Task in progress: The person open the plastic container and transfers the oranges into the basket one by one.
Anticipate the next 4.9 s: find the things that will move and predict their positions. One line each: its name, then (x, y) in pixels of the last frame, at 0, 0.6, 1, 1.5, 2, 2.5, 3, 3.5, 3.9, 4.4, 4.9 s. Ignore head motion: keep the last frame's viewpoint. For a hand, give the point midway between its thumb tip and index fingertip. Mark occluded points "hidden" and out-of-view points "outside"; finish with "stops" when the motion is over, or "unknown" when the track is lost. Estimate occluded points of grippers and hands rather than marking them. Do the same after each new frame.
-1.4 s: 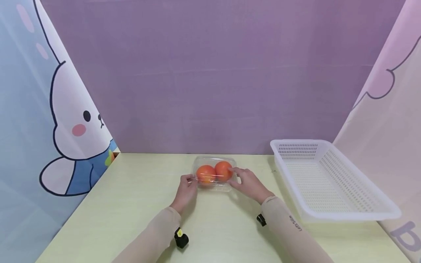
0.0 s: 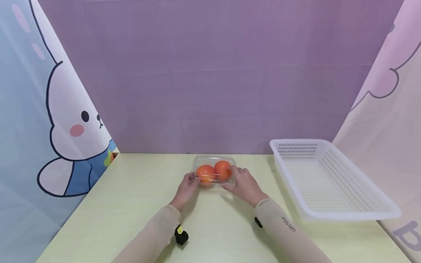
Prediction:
right hand: (224, 178) (226, 177) (226, 176) (227, 176) (228, 175) (230, 173) (230, 172) (229, 168) (231, 161) (233, 154) (233, 155)

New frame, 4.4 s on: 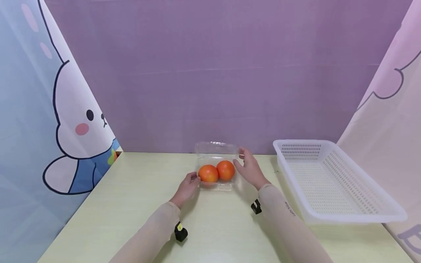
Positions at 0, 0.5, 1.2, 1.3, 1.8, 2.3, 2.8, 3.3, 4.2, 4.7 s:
clear plastic clamshell container: (216, 170) (218, 169) (219, 168) (219, 168) (219, 169) (220, 173) (219, 175) stops
right hand: (235, 154) (236, 155) (238, 163) (238, 165) (238, 168) (237, 171) (239, 173) (239, 175) (239, 174) (236, 169)

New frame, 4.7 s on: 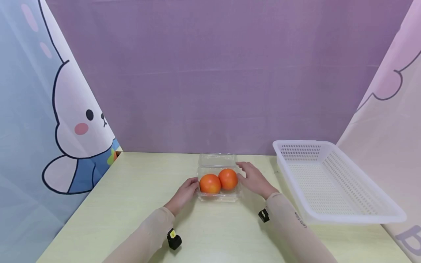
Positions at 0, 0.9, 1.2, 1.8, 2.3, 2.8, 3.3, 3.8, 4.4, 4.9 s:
orange: (228, 179) (228, 179) (228, 178) (227, 180) (227, 179) (227, 177) (228, 174) (229, 172) (230, 170) (229, 169)
right hand: (235, 169) (224, 177) (223, 179) (221, 181) (220, 181) (221, 180) (222, 178) (223, 176) (224, 172) (224, 171)

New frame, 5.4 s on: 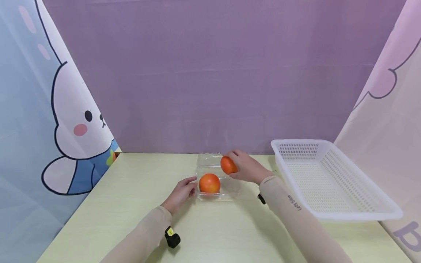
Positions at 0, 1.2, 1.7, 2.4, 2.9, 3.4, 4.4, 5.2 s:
orange: (230, 164) (239, 152) (246, 148) (261, 145) (273, 147) (286, 147) (298, 157) (298, 164)
right hand: (226, 167) (236, 155) (243, 151) (258, 147) (270, 149) (283, 149) (295, 158) (294, 164)

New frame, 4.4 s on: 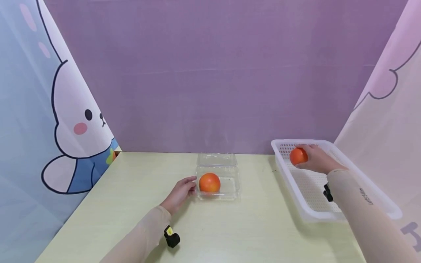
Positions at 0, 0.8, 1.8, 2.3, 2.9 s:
orange: (299, 156) (298, 163) (293, 166) stops
right hand: (295, 157) (294, 163) (289, 166) (292, 165) (293, 162)

